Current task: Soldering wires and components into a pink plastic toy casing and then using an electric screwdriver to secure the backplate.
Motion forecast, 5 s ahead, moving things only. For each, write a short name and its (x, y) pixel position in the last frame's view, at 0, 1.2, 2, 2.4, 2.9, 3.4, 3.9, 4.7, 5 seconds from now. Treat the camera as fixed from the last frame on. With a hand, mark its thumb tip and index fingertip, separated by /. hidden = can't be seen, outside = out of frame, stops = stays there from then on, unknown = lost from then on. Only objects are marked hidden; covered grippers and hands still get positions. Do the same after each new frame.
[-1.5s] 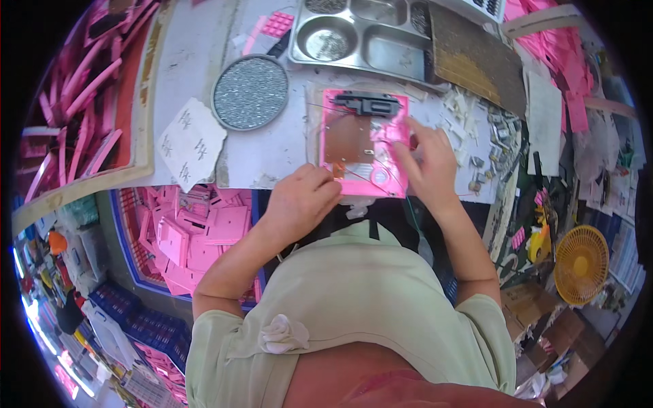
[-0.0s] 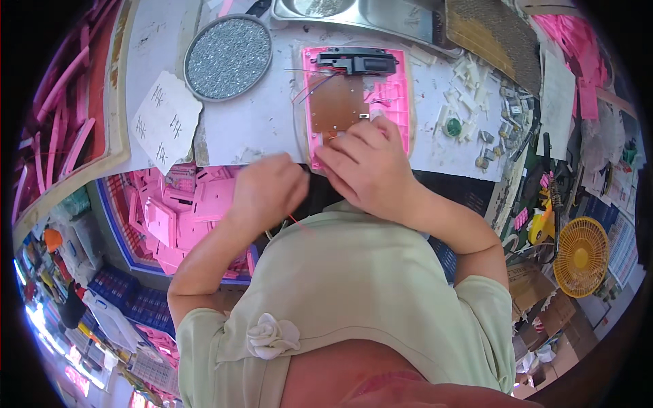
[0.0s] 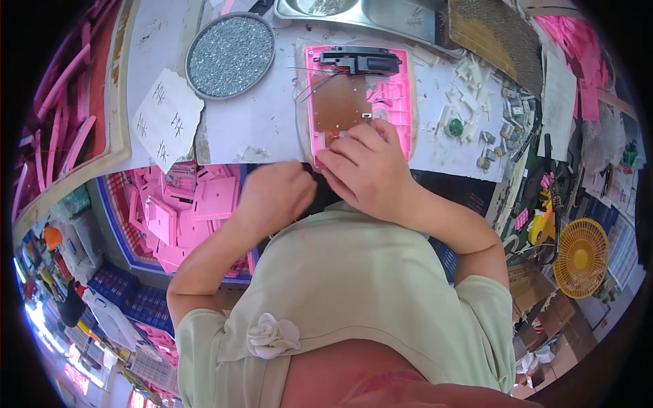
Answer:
white plastic latch piece: hidden hidden hidden hidden hidden hidden (479, 127) (390, 3) outside
left hand: (309, 191)/(301, 189) (321, 180)/(318, 168) (317, 175)/(315, 164) (316, 172)/(314, 160) (314, 173)/(312, 162) (348, 67)/(347, 58) (397, 12)/(396, 3) outside outside
right hand: (328, 173)/(326, 157) outside (463, 12)/(460, 6) (386, 144)/(384, 136) (388, 155)/(390, 129) (481, 92)/(488, 84) (489, 123)/(487, 116) outside (383, 7)/outside

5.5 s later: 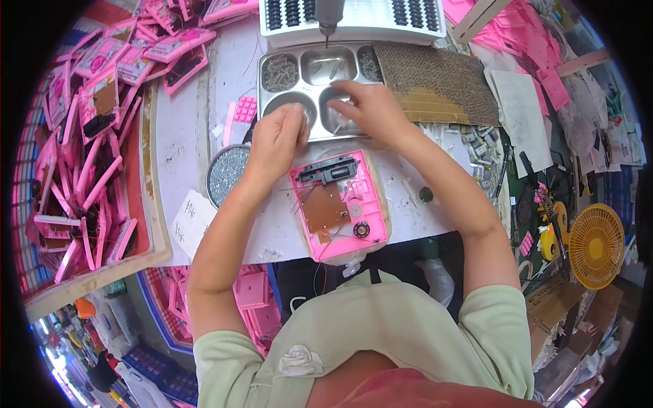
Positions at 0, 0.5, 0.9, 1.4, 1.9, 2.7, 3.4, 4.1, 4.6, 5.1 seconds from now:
white plastic latch piece: (347, 146) (363, 193) (362, 214) (413, 215) (419, 219) (375, 205) (363, 207) (369, 207) stops
small metal spring: (333, 154) (350, 207) (353, 214) (393, 215) (396, 220) (356, 208) (348, 211) hidden hidden hidden
small grey motor: hidden hidden hidden hidden hidden hidden hidden hidden (468, 148) (414, 209)
left hand: (302, 111)/(307, 128) (336, 210)/(351, 205) (346, 217)/(355, 220) (361, 198)/(355, 183) (359, 196)/(347, 192) (336, 202)/(336, 199) (342, 205)/(339, 201) (343, 212)/(340, 208) (362, 220)/(362, 210) (416, 208)/(412, 215)
right hand: (334, 100)/(338, 94) (358, 180)/(364, 178) (358, 219)/(360, 205) (418, 229)/(410, 206) (424, 232)/(416, 210) (387, 210)/(381, 199) (383, 209)/(372, 196) (446, 175)/(442, 160) (461, 147)/(467, 135) (425, 219)/(425, 205)

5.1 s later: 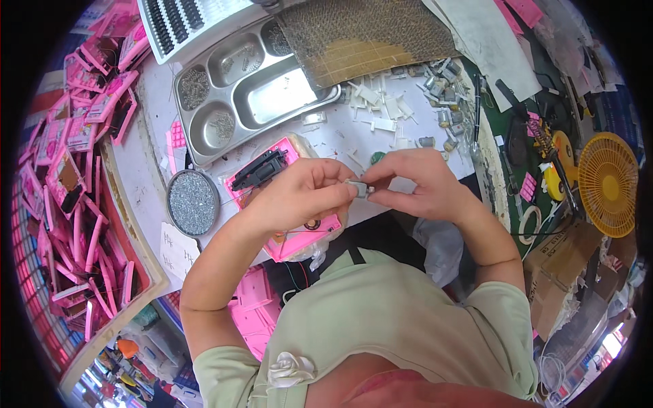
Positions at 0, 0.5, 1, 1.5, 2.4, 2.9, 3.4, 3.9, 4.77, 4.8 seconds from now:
small grey motor: (357, 189) (398, 183) (399, 185) (401, 189) (404, 186) (440, 165) (424, 170) (428, 173) (387, 157) (385, 158)
left hand: (355, 189)/(359, 195) (294, 62)/(286, 59) (298, 58)/(288, 57) (297, 57)/(289, 54) (293, 71)/(290, 69) (376, 189)/(384, 175) (304, 58)/(293, 57) (304, 58)/(294, 54) (318, 197)/(320, 188) (321, 206)/(322, 197)
right hand: (374, 196)/(370, 180) (413, 197)/(418, 185) (415, 200)/(418, 187) (417, 206)/(421, 193) (419, 204)/(422, 188) (441, 191)/(433, 144) (426, 197)/(413, 151) (428, 199)/(417, 154) (393, 163)/(380, 147) (392, 161)/(379, 147)

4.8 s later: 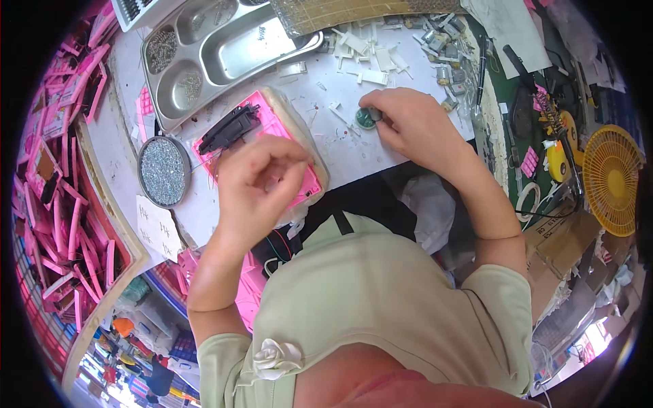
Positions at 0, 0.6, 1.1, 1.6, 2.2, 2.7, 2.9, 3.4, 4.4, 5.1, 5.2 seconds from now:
small grey motor: (374, 114) (304, 176) (295, 184) (290, 193) (272, 190) (295, 124) (278, 107) (269, 135) hidden hidden hidden
left hand: (297, 168)/(299, 157) (302, 194)/(291, 178) (294, 195)/(279, 182) (286, 197)/(270, 190) (278, 193)/(264, 189) (267, 177)/(254, 167) (285, 157)/(279, 145) (285, 187)/(282, 177) (232, 179)/(207, 163) stops
right hand: (382, 119)/(367, 102) (320, 192)/(298, 156) (312, 193)/(285, 163) (305, 196)/(279, 185) (296, 190)/(271, 183) (315, 137)/(294, 113) (298, 117)/(282, 95) (289, 137)/(275, 123) (240, 157)/(220, 157) (231, 164)/(216, 160) (229, 162)/(214, 157)

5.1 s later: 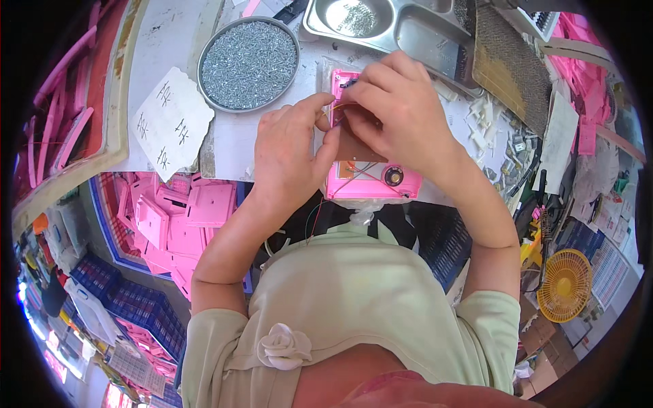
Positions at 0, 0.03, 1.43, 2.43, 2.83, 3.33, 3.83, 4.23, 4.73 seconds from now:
black soldering iron: hidden hidden hidden hidden hidden (538, 255) (533, 279) (489, 216) (469, 196)
left hand: (329, 132)/(331, 98) (329, 132)/(330, 98) (403, 122)/(404, 121) (387, 114)/(383, 110) (388, 114)/(387, 109) (370, 139)/(369, 135) (385, 127)/(386, 120) (396, 130)/(397, 124) (395, 132)/(398, 125)
right hand: (353, 119)/(349, 104) (351, 115)/(348, 100) (421, 130)/(426, 120) (409, 122)/(413, 120) (416, 130)/(425, 121) (529, 235)/(530, 230) (536, 285)/(536, 280) (481, 215)/(494, 205) (447, 190)/(461, 176)

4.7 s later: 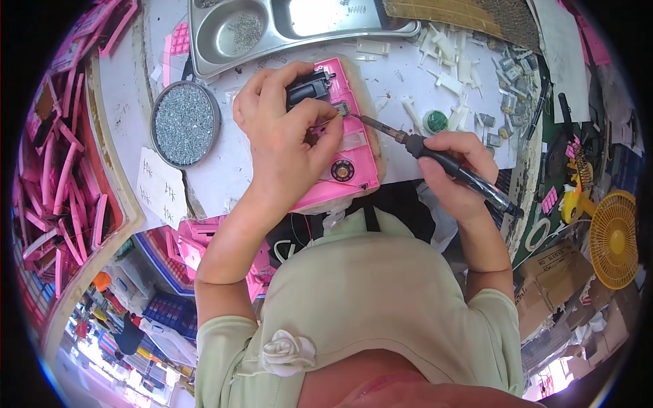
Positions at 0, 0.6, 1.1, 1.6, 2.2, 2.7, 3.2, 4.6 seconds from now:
black soldering iron: (447, 163) (443, 165) (453, 166) (449, 162) (437, 154) (435, 157) (446, 158) (367, 92)
left hand: (330, 121)/(326, 114) (330, 121)/(327, 114) (331, 122)/(328, 114) (328, 118)/(327, 112) (325, 115)/(326, 106) (328, 116)/(328, 110) (328, 116)/(327, 110) (300, 116)/(298, 108)
right hand: (415, 163)/(427, 141) (413, 164)/(426, 144) (423, 165)/(436, 146) (419, 164)/(434, 142) (406, 155)/(421, 132) (405, 158)/(420, 136) (415, 157)/(429, 139) (335, 118)/(333, 62)

